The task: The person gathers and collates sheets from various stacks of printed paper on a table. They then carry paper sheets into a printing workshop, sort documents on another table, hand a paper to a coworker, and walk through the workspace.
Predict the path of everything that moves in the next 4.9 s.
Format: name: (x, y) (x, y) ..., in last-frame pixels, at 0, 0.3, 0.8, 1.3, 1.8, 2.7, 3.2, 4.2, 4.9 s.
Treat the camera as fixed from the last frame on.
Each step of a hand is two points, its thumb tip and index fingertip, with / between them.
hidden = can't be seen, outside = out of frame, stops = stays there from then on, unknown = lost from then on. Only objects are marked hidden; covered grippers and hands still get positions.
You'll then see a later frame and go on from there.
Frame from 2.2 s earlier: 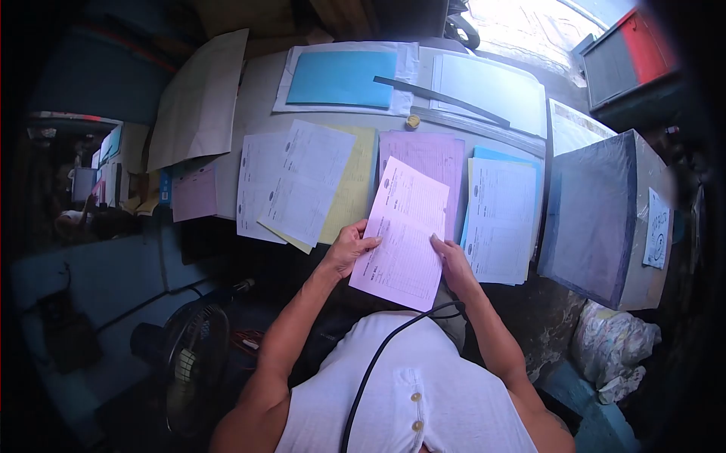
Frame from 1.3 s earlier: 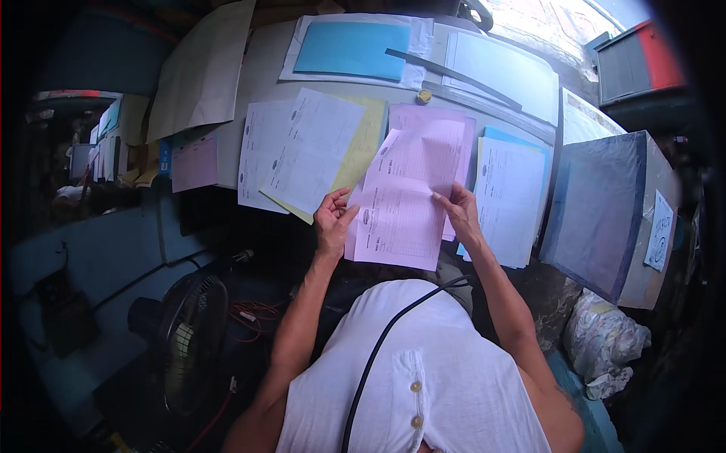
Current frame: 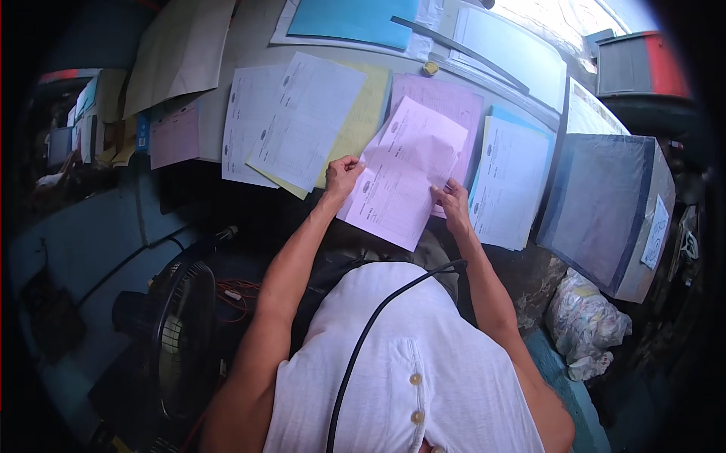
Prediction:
creased pink printed form: (404, 172) (402, 167) (400, 147) (409, 149) (403, 149) (405, 155) (405, 153) (402, 156) (394, 155)
left hand: (364, 165)/(363, 164) (357, 157)/(354, 156) (209, 120)/(205, 123) (199, 128)/(186, 127) (193, 120)/(190, 109) (195, 109)/(195, 96) (199, 105)/(193, 96) (196, 112)/(195, 99) (196, 115)/(189, 101)
right hand: (433, 187)/(434, 182) (436, 173)/(437, 168) (420, 154)/(424, 144) (426, 159)/(433, 154) (417, 156)/(424, 152) (420, 159)/(426, 156) (419, 158)/(425, 154) (416, 162)/(423, 159) (408, 161)/(413, 158)

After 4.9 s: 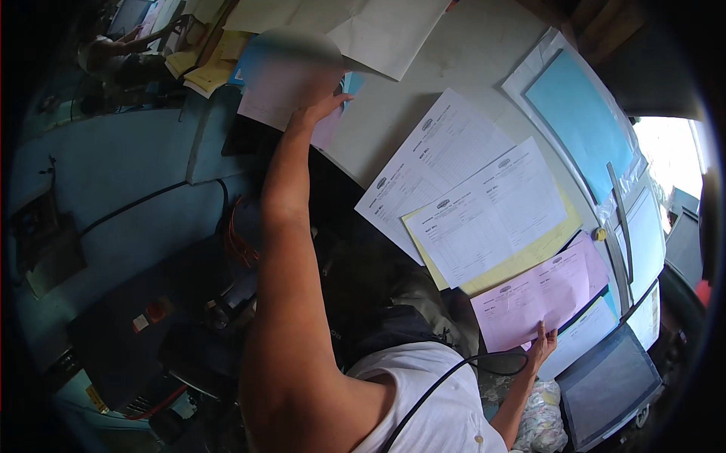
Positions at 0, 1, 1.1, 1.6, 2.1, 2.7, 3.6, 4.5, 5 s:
left hand: (348, 97)/(347, 70) (346, 92)/(352, 66) (340, 91)/(351, 66) (323, 92)/(293, 67) (324, 91)/(296, 78) (329, 90)/(312, 78) (268, 81)/(265, 82) (357, 109)/(331, 80) (290, 101)/(296, 112)
right hand: (545, 322)/(547, 316) (559, 308)/(580, 307) (558, 282)/(578, 273) (363, 100)/(363, 74) (336, 89)/(328, 74) (335, 77)/(336, 80) (345, 72)/(350, 75) (344, 76)/(354, 72) (331, 59)/(338, 70)

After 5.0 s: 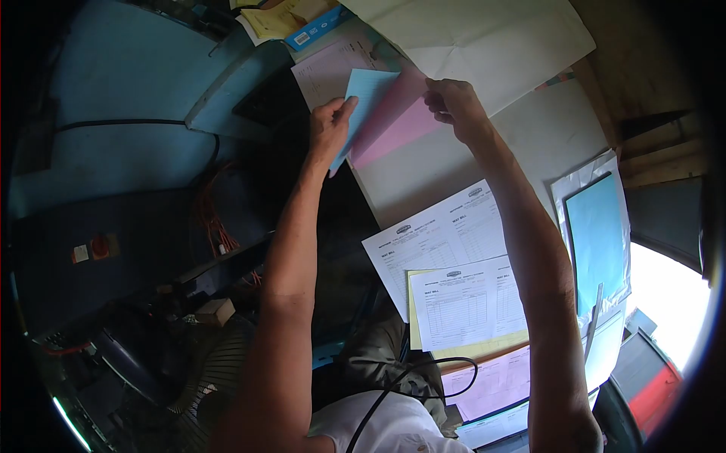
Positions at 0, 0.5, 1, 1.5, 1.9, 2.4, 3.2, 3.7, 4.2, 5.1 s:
creased pink printed form: (496, 382) (496, 382) (496, 382) (496, 382) (496, 382) (496, 382) (496, 382) (496, 383) (488, 394) outside
pink printed form: (391, 119) (414, 132) (410, 134) (411, 139) (433, 150) (577, 315) outside (542, 439) (545, 419) outside
bunch of pink and blue sheets: (345, 91) (352, 91) (346, 81) (348, 86) (351, 66) (361, 93) (361, 93) (361, 93) (361, 93) hidden
left hand: (357, 99)/(354, 114) (371, 118)/(378, 86) (353, 95)/(365, 69) (370, 106)/(380, 96) (361, 78)/(374, 66) (466, 179)/(484, 146) outside (572, 435)/(583, 427) (577, 398)/(579, 386) outside
right hand: (429, 82)/(429, 97) (460, 121)/(461, 118) (463, 98)/(462, 91) (448, 118)/(446, 121) (511, 127)/(505, 132) (580, 381)/(589, 365) outside (457, 404)/(449, 404) (452, 422)/(447, 422) outside

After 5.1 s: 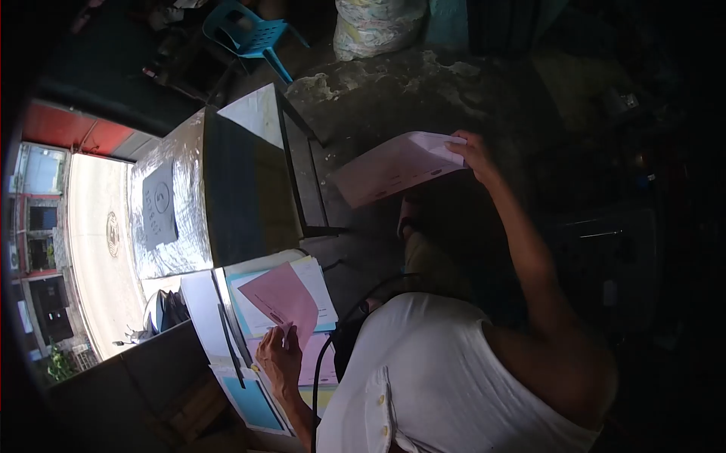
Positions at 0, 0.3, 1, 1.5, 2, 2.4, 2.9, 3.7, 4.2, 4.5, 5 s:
creased pink printed form: (400, 168) (492, 94) (569, 45) (598, 46) (618, 44) (631, 57) (653, 61) (667, 84) (673, 89) (676, 96) hidden
pink printed form: (284, 300) (350, 159) outside (562, 4) (602, 14) (618, 22) (629, 29) (650, 49) hidden hidden hidden
left hand: (292, 328)/(287, 333) (345, 166)/(333, 171) outside (566, 1)/outside (604, 13)/(601, 11) (620, 20)/(618, 20) (629, 25)/(628, 25) (651, 48)/(651, 48) unknown
right hand: (447, 145)/(445, 144) (508, 86)/(507, 88) (594, 64)/(593, 67) (611, 53)/(611, 57) (634, 57)/(635, 61) (646, 69)/(646, 72) (659, 65)/(659, 67) (671, 87)/(671, 88) unknown

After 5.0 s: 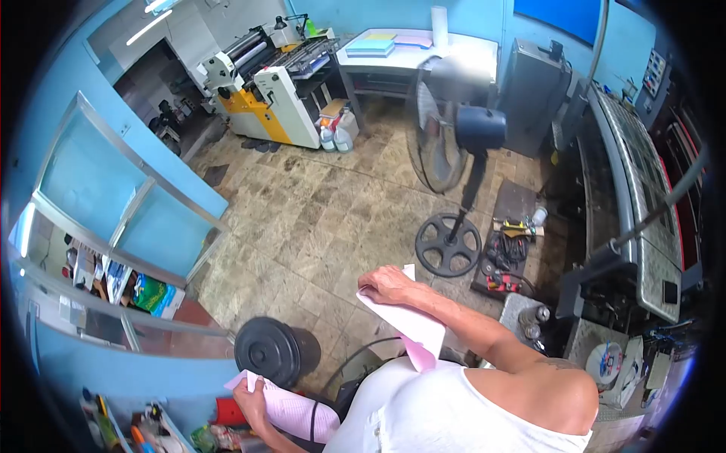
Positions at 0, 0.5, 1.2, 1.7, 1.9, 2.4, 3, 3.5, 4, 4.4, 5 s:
creased pink printed form: (413, 322) (378, 199) (405, 77) (435, 63) (446, 63) (462, 60) (467, 83) (449, 73) (429, 65) (395, 54) (459, 63)
pink printed form: (293, 410) (249, 228) (345, 69) (410, 51) (419, 63) (427, 69) (420, 64) (418, 54) (425, 40) (425, 25) (423, 56)
white envelope marked CFB-Y: hidden hidden (482, 70) (482, 70) (482, 70) (482, 70) (482, 70) (473, 63) (461, 58) (427, 56) (412, 51)
left hand: (260, 380)/(259, 381) (242, 182)/(239, 184) (352, 46)/(352, 47) (413, 38)/(414, 41) (419, 49)/(419, 52) (432, 56)/(432, 56) (421, 49)/(419, 50) (415, 40)/(414, 41) (414, 29)/(414, 30) (413, 15)/(414, 16) (425, 44)/(426, 46)
right hand: (369, 292)/(366, 288) (366, 173)/(369, 172) (410, 63)/(412, 64) (443, 58)/(445, 60) (452, 59)/(454, 60) (476, 57)/(476, 57) (488, 74)/(493, 77) (471, 69)/(472, 71) (449, 63)/(450, 69) (405, 57)/(404, 60) (466, 59)/(467, 61)

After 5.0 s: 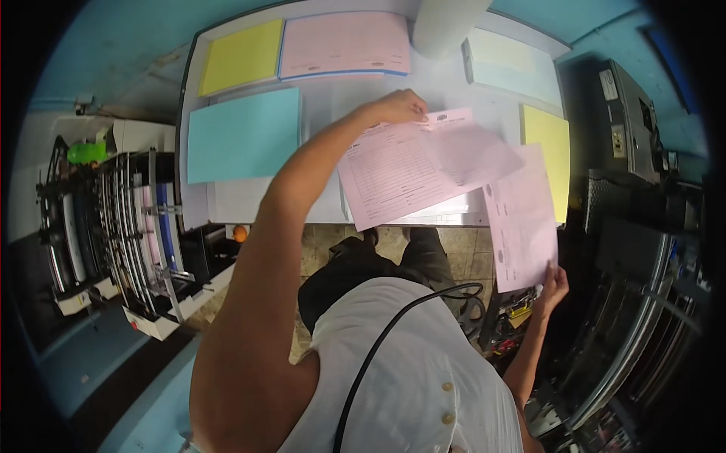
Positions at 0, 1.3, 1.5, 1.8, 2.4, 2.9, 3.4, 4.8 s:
creased pink printed form: (522, 220) (347, 310) (303, 364) (310, 371) (331, 363) (339, 350) (339, 354) (346, 358)
pink printed form: (422, 165) (405, 196) stops
left hand: (425, 119)/(424, 115) (287, 369)/(304, 340) (297, 394)/(303, 368) (308, 387)/(304, 373) (325, 373)/(322, 366) (318, 374)/(318, 372) (347, 378)/(347, 375) (360, 398)/(358, 386)
right hand: (550, 262)/(547, 262) (389, 319)/(385, 316) (367, 353)/(366, 351) (365, 355)/(358, 348) (378, 313)/(362, 292) (345, 326)/(340, 323) (339, 331)/(335, 328) (364, 295)/(342, 285)

